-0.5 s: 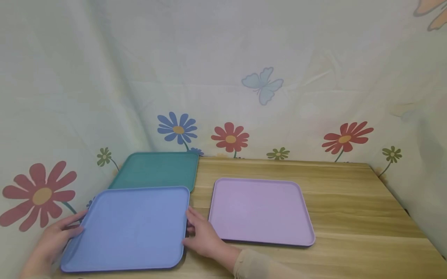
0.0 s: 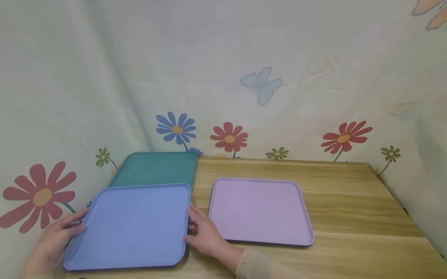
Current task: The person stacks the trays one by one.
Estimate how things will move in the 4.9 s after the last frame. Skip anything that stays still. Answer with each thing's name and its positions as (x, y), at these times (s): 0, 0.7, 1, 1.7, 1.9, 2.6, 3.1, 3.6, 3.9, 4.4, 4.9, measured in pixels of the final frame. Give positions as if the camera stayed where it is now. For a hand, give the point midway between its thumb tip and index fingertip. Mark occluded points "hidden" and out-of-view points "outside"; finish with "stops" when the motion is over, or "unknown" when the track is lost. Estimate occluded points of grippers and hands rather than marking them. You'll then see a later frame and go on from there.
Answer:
blue plastic tray: (134, 225) (142, 218) (149, 215) (170, 209) (178, 207) (199, 203) (213, 201) (227, 201) (234, 199) (246, 200) (253, 203)
left hand: (88, 212) (96, 209) (104, 207) (124, 200) (130, 198) (150, 193) (164, 189) (177, 187) (184, 186) (193, 189) (200, 192)
right hand: (183, 220) (191, 211) (198, 208) (218, 203) (225, 201) (244, 198) (258, 197) (271, 197) (277, 196) (288, 196) (294, 200)

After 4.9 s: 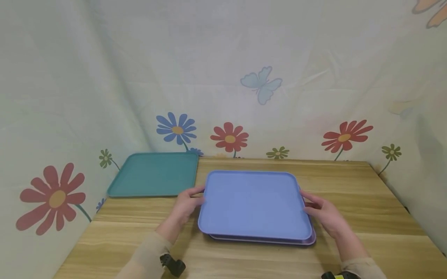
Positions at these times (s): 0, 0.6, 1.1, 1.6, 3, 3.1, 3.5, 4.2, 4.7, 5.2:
left hand: (201, 192) (205, 193) (207, 195) (208, 196) (209, 197) (209, 197) (209, 197) (199, 191) (188, 186) (179, 184)
right hand: (295, 199) (298, 200) (299, 202) (299, 202) (299, 202) (299, 202) (299, 201) (285, 188) (259, 189) (243, 191)

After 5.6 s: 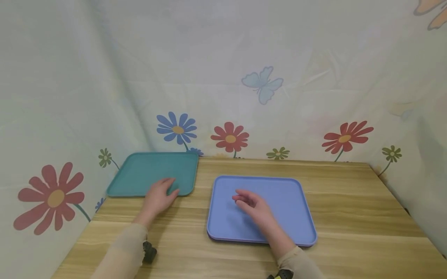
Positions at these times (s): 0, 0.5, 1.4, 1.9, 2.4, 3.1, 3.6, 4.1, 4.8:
teal plastic tray: (156, 174) (156, 173) (155, 178) (156, 183) (157, 188) stops
left hand: (174, 183) (173, 186) (173, 194) (173, 201) (174, 207) (152, 189) (129, 184) (117, 185) (116, 191)
right hand: (231, 195) (218, 198) (201, 189) (196, 187) (195, 186) (187, 190) (182, 193) (182, 195) (181, 199)

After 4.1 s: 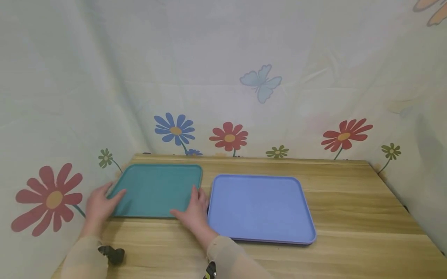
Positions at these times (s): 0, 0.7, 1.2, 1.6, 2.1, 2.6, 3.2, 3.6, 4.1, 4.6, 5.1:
teal plastic tray: (155, 190) (155, 190) (155, 190) (155, 190) (155, 189) (154, 191) (152, 191) (151, 191) (150, 189) (151, 186) (160, 180)
left hand: (117, 185) (116, 191) (117, 197) (117, 198) (117, 198) (116, 199) (112, 198) (111, 197) (108, 195) (109, 195) (116, 189)
right hand: (181, 195) (180, 199) (180, 201) (181, 204) (181, 208) (182, 207) (183, 202) (183, 202) (183, 199) (183, 194) (193, 189)

